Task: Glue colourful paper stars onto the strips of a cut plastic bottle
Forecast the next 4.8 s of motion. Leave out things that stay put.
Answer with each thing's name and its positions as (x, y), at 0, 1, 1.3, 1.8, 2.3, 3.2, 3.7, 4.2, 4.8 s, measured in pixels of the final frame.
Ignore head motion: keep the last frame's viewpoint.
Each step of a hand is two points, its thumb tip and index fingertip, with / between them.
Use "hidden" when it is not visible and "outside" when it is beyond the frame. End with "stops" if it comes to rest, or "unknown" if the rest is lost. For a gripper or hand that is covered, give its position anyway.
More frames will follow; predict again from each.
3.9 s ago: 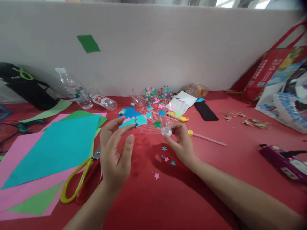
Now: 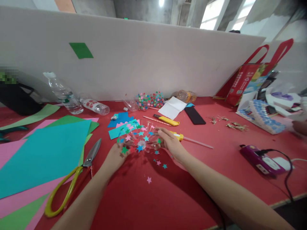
pink paper star: (149, 180) (149, 180) (150, 180) (152, 180) (153, 180) (160, 174) (165, 170) stops
right hand: (158, 131)/(155, 129) (167, 142)/(166, 144) (159, 153)/(160, 154) (161, 161)/(161, 160) (163, 162)/(164, 163) (155, 175)/(155, 175) (170, 153)/(167, 156) (157, 165)/(159, 163) (160, 164)/(158, 165)

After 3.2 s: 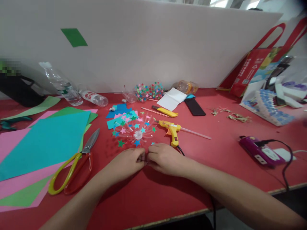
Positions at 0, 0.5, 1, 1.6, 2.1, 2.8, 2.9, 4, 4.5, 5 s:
yellow hot glue gun: (171, 128) (171, 128) (171, 128) (171, 128) (171, 128) (171, 128) (171, 128) (169, 127) (176, 120) (164, 139)
red paper star: hidden hidden hidden hidden hidden (155, 152) (155, 152) (127, 135) (127, 133) (130, 134)
left hand: (144, 161)/(142, 163) (150, 157)/(154, 148) (145, 154)/(146, 153) (146, 156)/(145, 157) (149, 156)/(146, 160) (155, 152)/(154, 157) (155, 152)/(153, 157) (124, 139)/(124, 140) (124, 136)/(126, 139) (126, 138)/(128, 140)
right hand: (149, 163)/(150, 162) (165, 143)/(162, 146) (152, 153)/(154, 152) (155, 153)/(152, 154) (155, 150)/(153, 152) (158, 151)/(157, 155) (159, 153)/(157, 156) (168, 130)/(176, 134) (167, 132)/(165, 132) (158, 147)/(156, 151)

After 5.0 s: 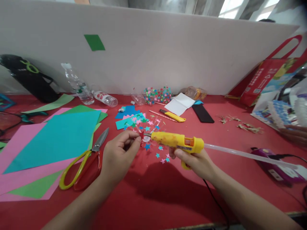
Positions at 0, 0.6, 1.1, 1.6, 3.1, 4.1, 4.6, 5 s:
yellow hot glue gun: (179, 143) (178, 144) (178, 144) (179, 144) (181, 132) stops
red paper star: (142, 135) (143, 136) (143, 136) (143, 136) (149, 145) (158, 146) stops
left hand: (138, 139)/(140, 141) (139, 140)/(141, 143) (139, 140)/(140, 144) (139, 139)/(140, 143) (148, 143)/(148, 148) (152, 146)/(155, 141) (150, 149)/(155, 141) (151, 150)/(156, 143)
right hand: (172, 151)/(169, 154) (170, 152)/(166, 153) (170, 152)/(166, 154) (169, 153)/(166, 154) (175, 131)/(182, 137) (166, 146)/(163, 151) (164, 145)/(161, 151) (163, 146)/(161, 150)

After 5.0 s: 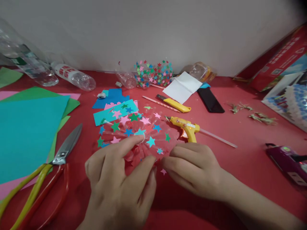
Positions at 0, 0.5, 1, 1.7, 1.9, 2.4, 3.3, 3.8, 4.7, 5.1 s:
red paper star: (158, 162) (159, 162) (158, 163) (152, 161) (152, 154) (149, 154) (152, 153) (152, 150) (153, 154) (155, 158)
left hand: (146, 168)/(155, 158) (146, 169)/(155, 162) (145, 168)/(154, 162) (144, 161)/(148, 159) (143, 155)/(146, 158) (141, 152)/(146, 156) (146, 154)/(147, 161) (146, 153)/(148, 157) (146, 153)/(145, 158) (149, 155)/(147, 168)
right hand: (168, 163)/(163, 168) (168, 164)/(163, 170) (165, 163)/(160, 168) (176, 162)/(168, 163) (176, 165)/(168, 166) (176, 169)/(168, 170) (173, 168)/(165, 169) (173, 169)/(165, 169) stops

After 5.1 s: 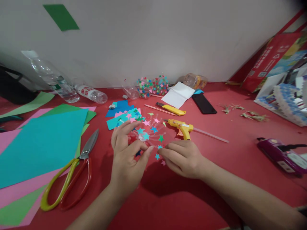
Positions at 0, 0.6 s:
left hand: (149, 145)/(148, 153) (148, 151)/(153, 150)
right hand: (165, 154)/(161, 156) (157, 151)/(155, 151)

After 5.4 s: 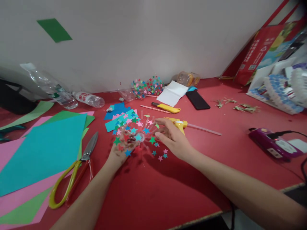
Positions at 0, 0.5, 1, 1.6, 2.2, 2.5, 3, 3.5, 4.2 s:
yellow hot glue gun: (178, 124) (178, 124) (178, 124) (178, 124) (178, 124) (178, 124) (178, 124) (176, 126) (175, 117)
pink paper star: (166, 151) (166, 151) (166, 151) (166, 151) (162, 156) (160, 159) (161, 160) (148, 163) (122, 142)
right hand: (157, 133)/(155, 123) (158, 135)/(155, 124) (157, 138)/(153, 127) (168, 151)/(171, 152) (166, 145)/(168, 147) (166, 161)/(166, 164) (162, 156)/(163, 160) (175, 124)/(186, 132) (174, 130)/(171, 129)

